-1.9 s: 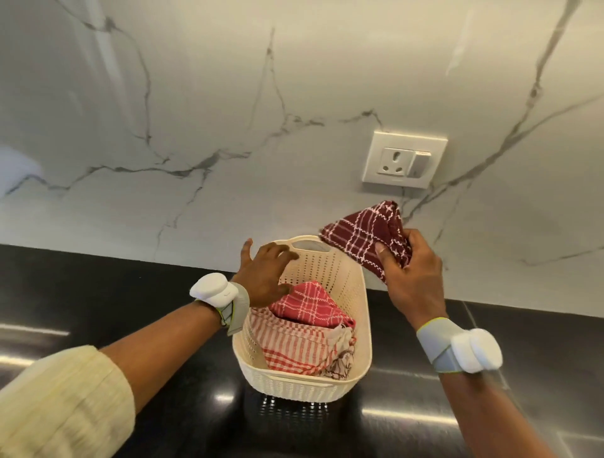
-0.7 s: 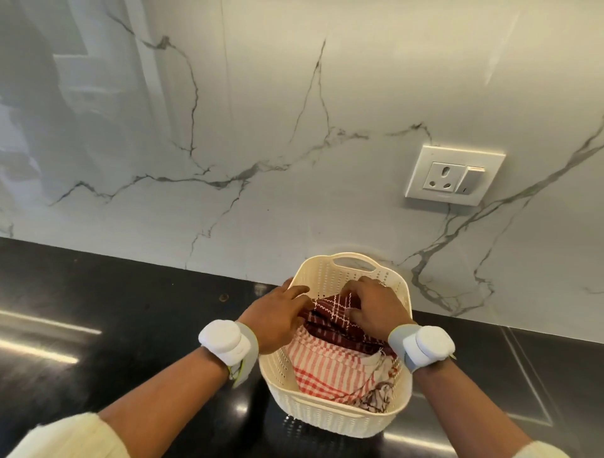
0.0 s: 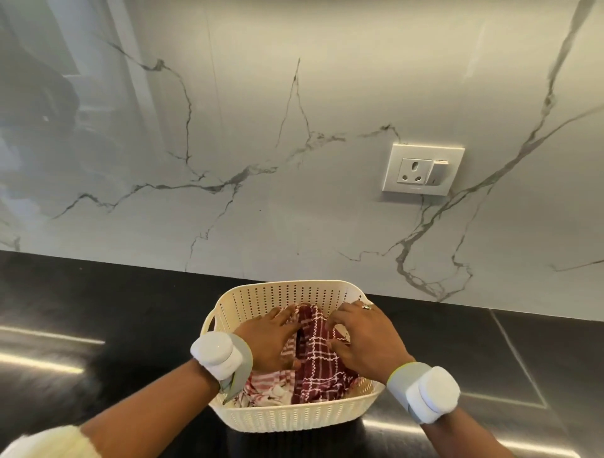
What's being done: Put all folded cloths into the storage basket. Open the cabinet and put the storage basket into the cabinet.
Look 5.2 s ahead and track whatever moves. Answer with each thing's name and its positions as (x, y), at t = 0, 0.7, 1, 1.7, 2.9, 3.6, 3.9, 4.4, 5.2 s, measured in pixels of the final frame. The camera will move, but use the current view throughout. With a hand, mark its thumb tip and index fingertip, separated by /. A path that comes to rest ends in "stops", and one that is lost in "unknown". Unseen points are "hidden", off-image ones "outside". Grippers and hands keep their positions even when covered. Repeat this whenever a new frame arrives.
maroon checked cloth: (319, 359) (309, 373) (311, 362) outside hidden hidden hidden hidden hidden
cream plastic storage basket: (294, 357) (292, 353) (295, 355) (274, 447) hidden hidden hidden hidden outside
left hand: (301, 361)/(305, 317) (280, 383)/(297, 317) (282, 407)/(291, 345) outside/(270, 444) unknown
right hand: (323, 337)/(321, 320) (305, 364)/(300, 329) (321, 402)/(315, 349) outside/(303, 450) unknown

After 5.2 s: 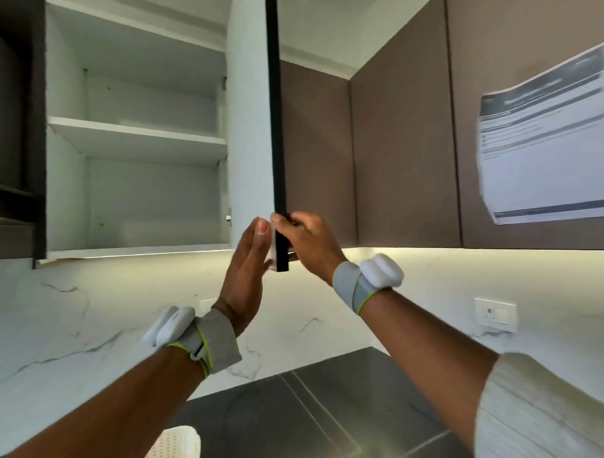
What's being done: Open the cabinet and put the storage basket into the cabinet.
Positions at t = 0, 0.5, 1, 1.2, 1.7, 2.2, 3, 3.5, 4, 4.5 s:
cream plastic storage basket: (172, 446) (172, 446) (172, 446) (172, 446) (172, 446) outside (133, 385) (128, 246) (130, 232) (140, 224)
brown cabinet door with paper label: (257, 123) (277, 129) (273, 136) (301, 163) stops
left hand: (269, 220)/(281, 216) (286, 272)/(295, 248) (184, 350)/(195, 302) (142, 401)/(150, 354) outside outside (120, 410)/(118, 388) (106, 260)/(104, 236) (112, 248)/(105, 225) (115, 234)/(106, 200)
right hand: (271, 219)/(275, 234) (324, 240)/(334, 210) (290, 263)/(286, 229) (225, 333)/(214, 286) outside outside (183, 388)/(191, 370) (176, 251)/(187, 233) (172, 243)/(184, 228) (171, 223)/(176, 200)

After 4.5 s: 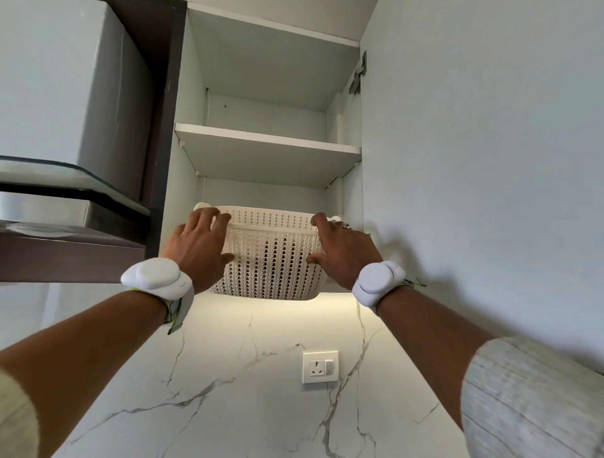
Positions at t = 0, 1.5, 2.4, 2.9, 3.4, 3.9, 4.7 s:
cream plastic storage basket: (268, 252) (238, 248) (238, 248) (238, 248) hidden hidden hidden
brown cabinet door with paper label: (481, 170) (481, 170) (473, 103) (410, 96) (265, 144) (265, 178) (267, 203)
left hand: (234, 264)/(229, 216) (251, 330)/(264, 271) (455, 311)/(471, 228) (455, 279)/(410, 170) (138, 274)/(130, 206) (182, 308)/(159, 256) (197, 328)/(177, 267)
right hand: (307, 252)/(316, 219) (331, 316)/(317, 262) outside (471, 221)/(459, 254) (187, 269)/(238, 218) (234, 323)/(239, 266) (238, 337)/(246, 273)

